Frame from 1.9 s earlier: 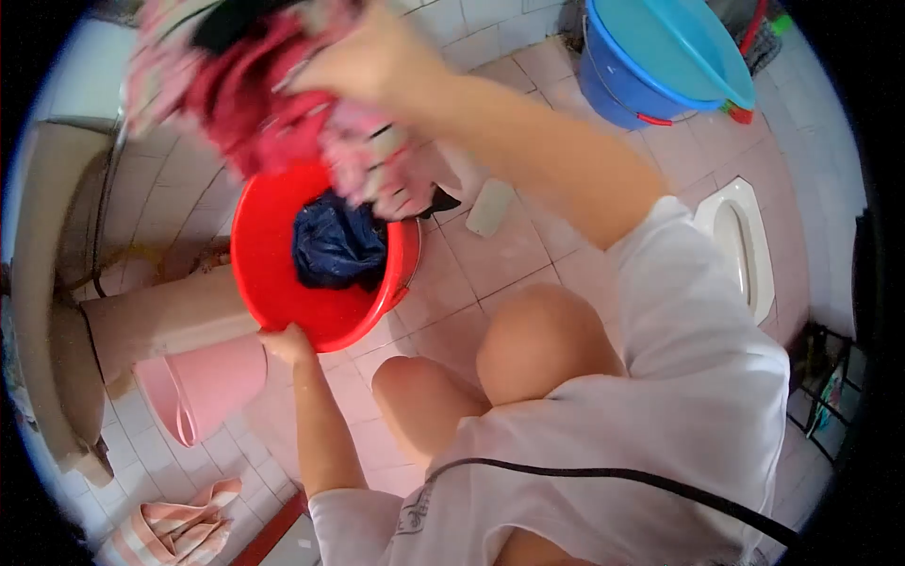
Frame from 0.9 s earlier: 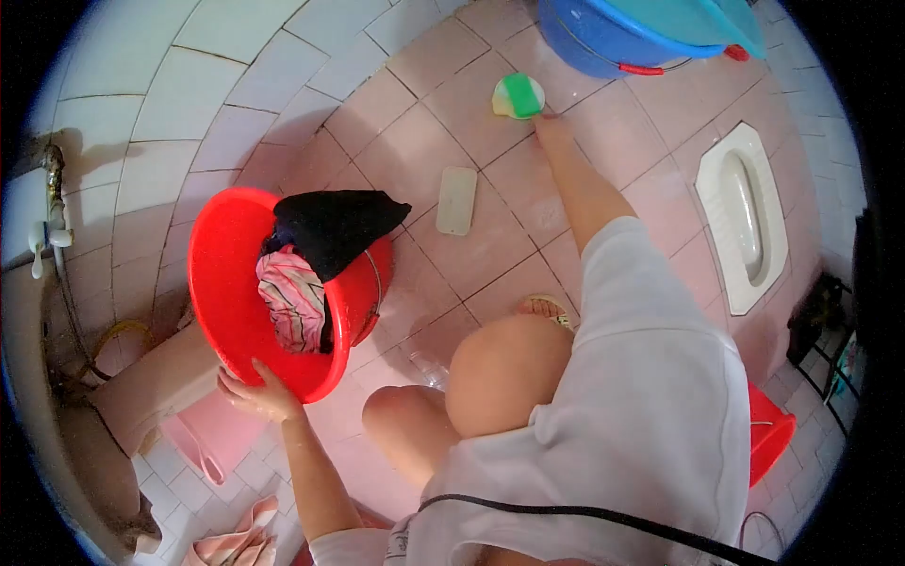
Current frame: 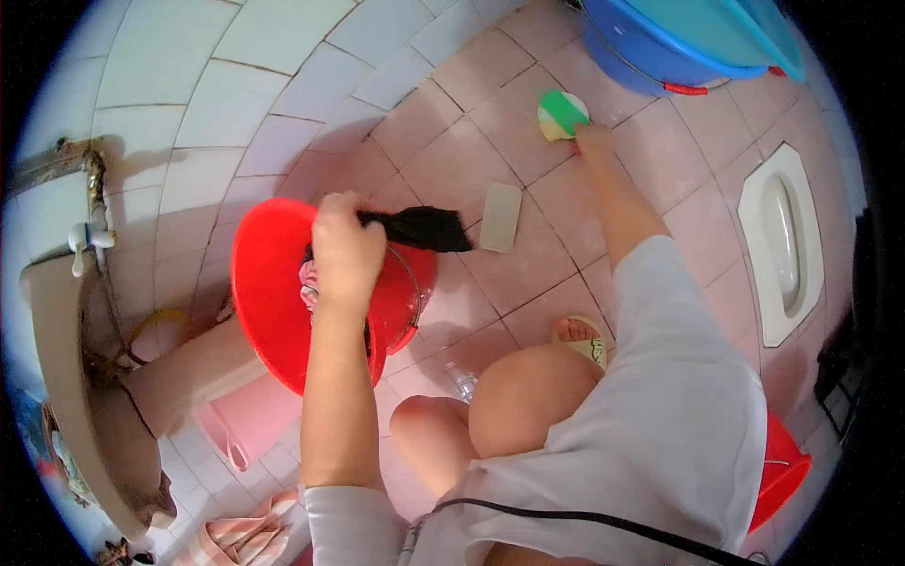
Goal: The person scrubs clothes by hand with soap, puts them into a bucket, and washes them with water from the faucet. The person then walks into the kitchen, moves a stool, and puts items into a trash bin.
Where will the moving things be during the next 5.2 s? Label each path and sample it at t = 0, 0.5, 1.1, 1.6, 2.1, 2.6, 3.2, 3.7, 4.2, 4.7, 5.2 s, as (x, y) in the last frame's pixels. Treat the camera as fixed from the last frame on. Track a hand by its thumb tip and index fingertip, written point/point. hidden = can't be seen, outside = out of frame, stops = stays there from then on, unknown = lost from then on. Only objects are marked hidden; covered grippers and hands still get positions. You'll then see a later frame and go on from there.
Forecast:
red plastic laundry bucket: (322, 294) (320, 300) (307, 270) (311, 235) stops
black garment: (413, 229) (336, 230) stops
soap dish with green soap: (563, 115) (580, 138) (539, 128) (477, 124) (490, 194) (577, 524) hidden hidden (46, 445) (42, 415) (42, 415)
left hand: (360, 225)/(362, 214) (301, 371)/(267, 378) (326, 353)/(314, 340) (217, 320)/(196, 331) (60, 210)/(78, 198) (160, 403)/(129, 368) outside outside outside outside (255, 554)/(260, 553)
right hand: (574, 130)/(580, 138) (593, 149)/(591, 152) (563, 144)/(560, 151) (509, 146)/(502, 144) (538, 232)/(528, 226) outside/(637, 551) unknown

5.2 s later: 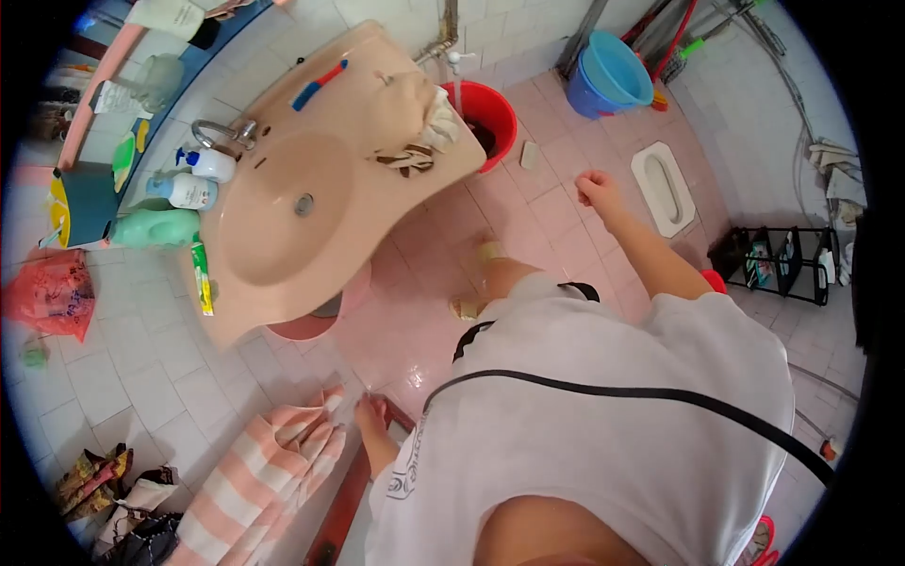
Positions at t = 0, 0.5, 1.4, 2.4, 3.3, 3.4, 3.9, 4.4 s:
rectangular scrub brush with red back: (529, 154) (529, 154) (529, 154) (530, 162) (447, 115) (451, 116) (453, 110) (447, 108)
left hand: (368, 394)/(371, 395) (445, 388)/(451, 393) (498, 139)/(498, 129) (494, 135)/(479, 133) (488, 131)/(487, 123) stops
right hand: (576, 181)/(576, 186) (625, 178)/(626, 184) (598, 166)/(600, 171) (526, 158)/(531, 151) (448, 102)/(441, 107) (452, 102)/(445, 108) (456, 98)/(448, 103) (446, 109)/(452, 108)

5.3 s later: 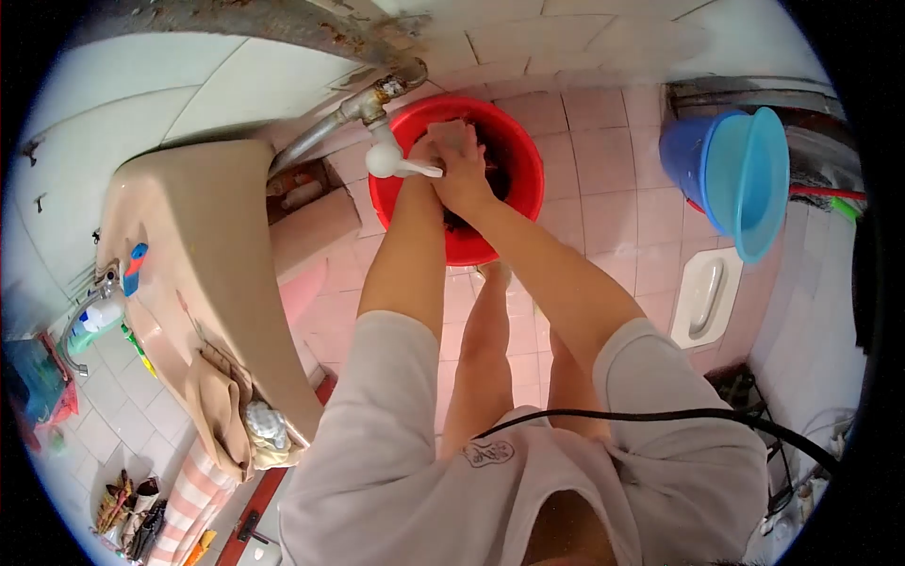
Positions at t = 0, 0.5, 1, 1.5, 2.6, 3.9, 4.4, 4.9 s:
rectangular scrub brush with red back: (448, 139) (426, 146) (420, 161) (423, 160) hidden hidden (130, 293) (165, 493)
left hand: (431, 122)/(430, 117) (440, 153)/(424, 131) (407, 157)/(416, 155) (424, 158)/(439, 158) (578, 247)/(546, 212) (125, 349)/(103, 330) (292, 483)/(295, 479) outside
right hand: (429, 169)/(436, 141) (438, 165)/(435, 147) (409, 165)/(409, 166) (431, 164)/(449, 151) (701, 219)/(703, 208) (105, 377)/(87, 388) (123, 241)/(118, 228) (154, 467)/(153, 440)

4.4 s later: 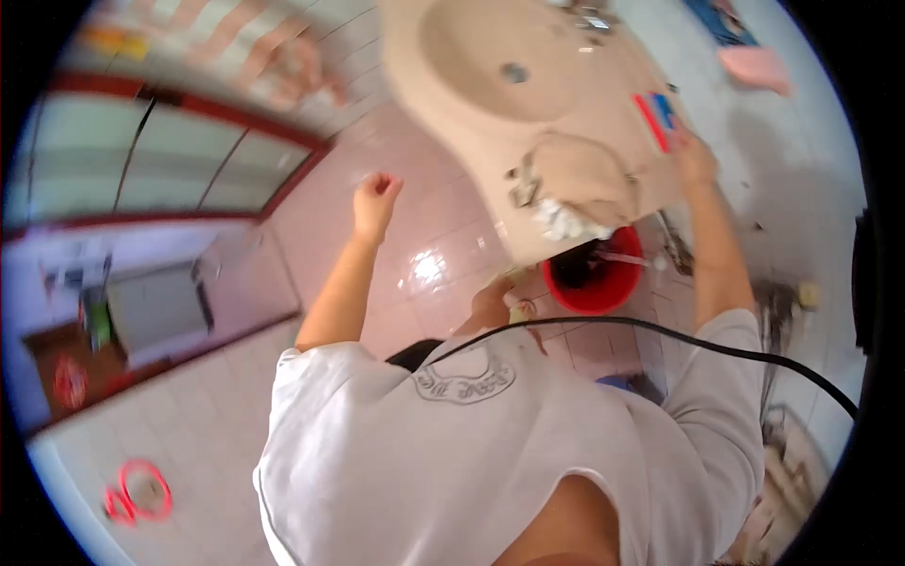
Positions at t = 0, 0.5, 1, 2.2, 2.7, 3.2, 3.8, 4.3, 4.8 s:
rectangular scrub brush with red back: (652, 123) (608, 151) (490, 226) hidden hidden hidden hidden hidden hidden
left hand: (397, 185)/(396, 186) (239, 426)/(254, 394) (232, 416)/(225, 413) (152, 338)/(152, 338) (126, 328)/(127, 329) (128, 352)/(129, 355) (135, 391)/(137, 395) (148, 420)/(151, 423) (163, 448)/(166, 450)
right hand: (675, 133)/(673, 118) (617, 140)/(619, 140) (410, 295)/(415, 293) (180, 231)/(178, 229) (153, 275)/(152, 274) (136, 336)/(136, 336) (137, 364)/(136, 364) (157, 394)/(158, 393) (171, 384)/(170, 380)

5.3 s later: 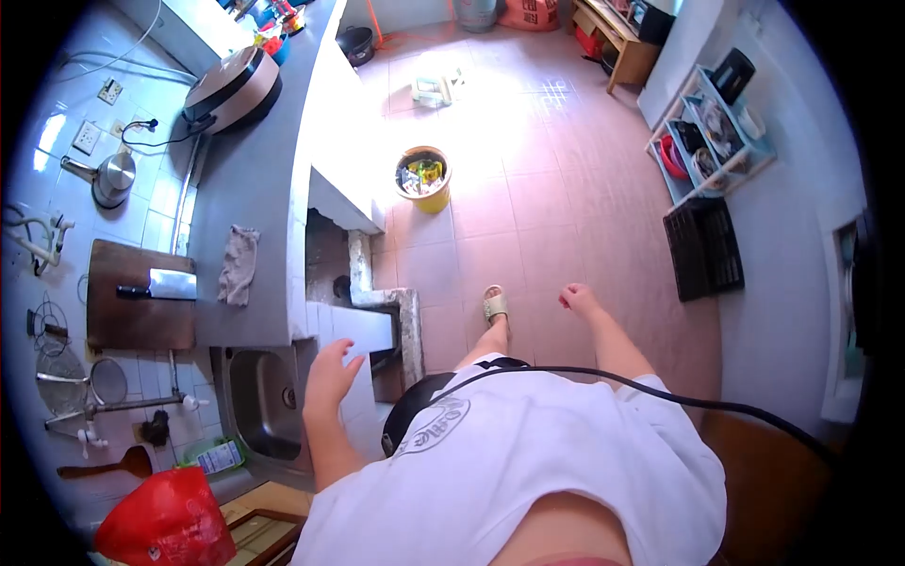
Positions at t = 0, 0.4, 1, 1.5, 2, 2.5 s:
left hand: (362, 358)/(350, 343) (403, 152)/(394, 142) (385, 69)/(379, 64) (338, 30)/(327, 22) (323, 43)/(315, 35) (325, 38)/(313, 37)
right hand: (564, 291)/(564, 300) (643, 300)/(646, 306) (588, 91)/(591, 93) (509, 72)/(513, 76) (470, 71)/(477, 73) (445, 77)/(453, 83)

